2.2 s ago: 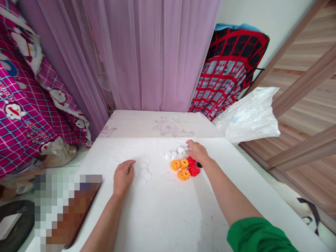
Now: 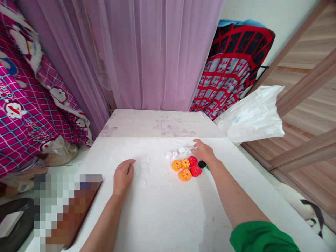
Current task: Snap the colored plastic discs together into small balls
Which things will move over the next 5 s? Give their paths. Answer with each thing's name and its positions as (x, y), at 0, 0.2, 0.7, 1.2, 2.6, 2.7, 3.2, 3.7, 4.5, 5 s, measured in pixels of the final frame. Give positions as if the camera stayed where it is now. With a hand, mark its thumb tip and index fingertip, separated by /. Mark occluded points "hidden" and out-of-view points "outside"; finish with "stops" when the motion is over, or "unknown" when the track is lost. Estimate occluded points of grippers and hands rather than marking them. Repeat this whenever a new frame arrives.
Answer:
white plastic disc: (144, 181) (144, 181) (143, 183) (173, 159) hidden hidden hidden hidden hidden hidden
white plastic disc: hidden hidden hidden hidden (146, 173) (146, 173) (175, 157) (193, 147) hidden hidden
right hand: (193, 150)/(192, 142) (191, 150)/(187, 147) (143, 187)/(143, 181) (172, 163)/(172, 156) (148, 176)/(148, 171) (147, 176)/(147, 170) (174, 160)/(175, 155) (193, 150)/(193, 146) (157, 164)/(154, 163) (149, 164)/(146, 158)

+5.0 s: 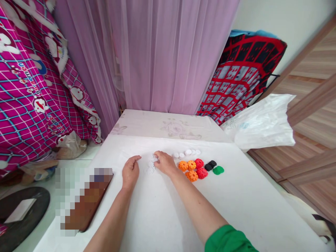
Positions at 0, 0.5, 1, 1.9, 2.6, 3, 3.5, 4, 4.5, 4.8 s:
white plastic disc: (155, 159) (198, 148) (194, 150) hidden hidden hidden hidden hidden hidden hidden
white plastic disc: hidden hidden hidden (150, 155) (152, 154) (168, 145) (199, 150) stops
right hand: (157, 163)/(154, 156) (195, 150)/(196, 143) (195, 152)/(193, 145) (150, 157)/(152, 153) (152, 158)/(153, 153) (172, 145)/(170, 146) (199, 151)/(204, 151) (201, 151)/(201, 151) stops

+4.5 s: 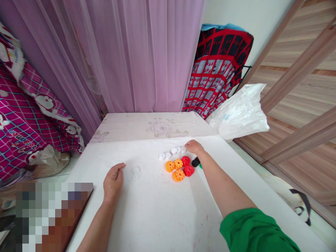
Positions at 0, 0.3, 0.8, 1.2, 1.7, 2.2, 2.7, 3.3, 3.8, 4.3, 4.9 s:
white plastic disc: hidden hidden hidden hidden hidden hidden hidden (136, 167) (157, 159) (186, 147) (185, 149)
right hand: (185, 148)/(185, 149) (187, 148)/(187, 149) (171, 148)/(169, 143) (174, 154)/(169, 151) (175, 154)/(170, 153) (182, 148)/(179, 149) (181, 148)/(178, 150) (133, 172)/(138, 165) (159, 156)/(155, 156) (186, 146)/(187, 145) (186, 146)/(186, 145)

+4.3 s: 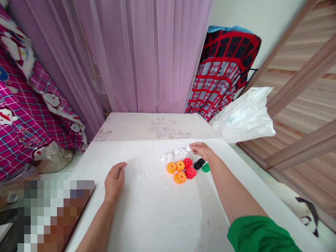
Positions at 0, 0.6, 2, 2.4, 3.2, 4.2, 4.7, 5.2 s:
right hand: (188, 148)/(190, 146) (189, 148)/(189, 147) (181, 150)/(181, 145) (185, 152)/(180, 143) (161, 159)/(157, 158) (189, 150)/(188, 143) (189, 151)/(187, 144) (147, 176)/(144, 170)

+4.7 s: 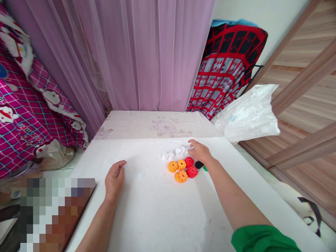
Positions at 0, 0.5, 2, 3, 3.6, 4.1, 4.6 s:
white plastic disc: hidden (147, 171) (192, 148) hidden hidden hidden hidden
white plastic disc: hidden hidden hidden (146, 174) (187, 146) hidden hidden
right hand: (190, 150)/(188, 143) (148, 174)/(144, 169) (191, 150)/(190, 146) (146, 180)/(144, 173) (186, 149)/(186, 143) (186, 149)/(184, 147) (134, 180)/(136, 174)

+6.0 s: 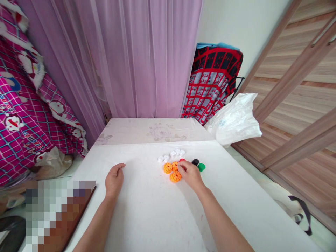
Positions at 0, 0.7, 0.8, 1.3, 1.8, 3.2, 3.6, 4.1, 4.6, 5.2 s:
stack of orange discs: (175, 176) (175, 176) (175, 176) (175, 176) (175, 176) (175, 178) (170, 182) hidden hidden hidden
stack of red discs: (182, 161) (182, 161) (182, 161) (182, 161) (182, 161) (176, 159) (170, 162) (162, 174) (167, 179) (166, 172)
stack of red discs: (186, 172) (186, 172) (186, 172) (186, 172) (186, 172) (175, 173) (178, 175) (175, 185) (180, 189) (180, 189)
stack of black discs: (195, 162) (195, 162) (195, 162) (195, 162) (195, 162) (202, 163) (202, 162) (198, 161) stops
stack of green discs: (201, 167) (201, 167) (201, 167) (201, 167) (201, 167) (202, 168) (184, 167) (198, 167) (198, 167) (190, 168)
left hand: (120, 170)/(125, 166) (130, 183)/(131, 176) (129, 183)/(130, 177) (128, 179)/(127, 173) (138, 181)/(135, 173) (172, 172)/(166, 161) (163, 175)/(156, 162) (162, 180)/(154, 164) (170, 198)/(164, 176) (158, 172)/(160, 161)
right hand: (179, 167)/(177, 169) (167, 201)/(163, 204) (166, 209)/(161, 213) (161, 220)/(158, 223) (162, 210)/(158, 213) (176, 163)/(172, 158) (178, 151)/(177, 146) (160, 167)/(158, 158) (170, 160)/(170, 154) (188, 171)/(190, 162)

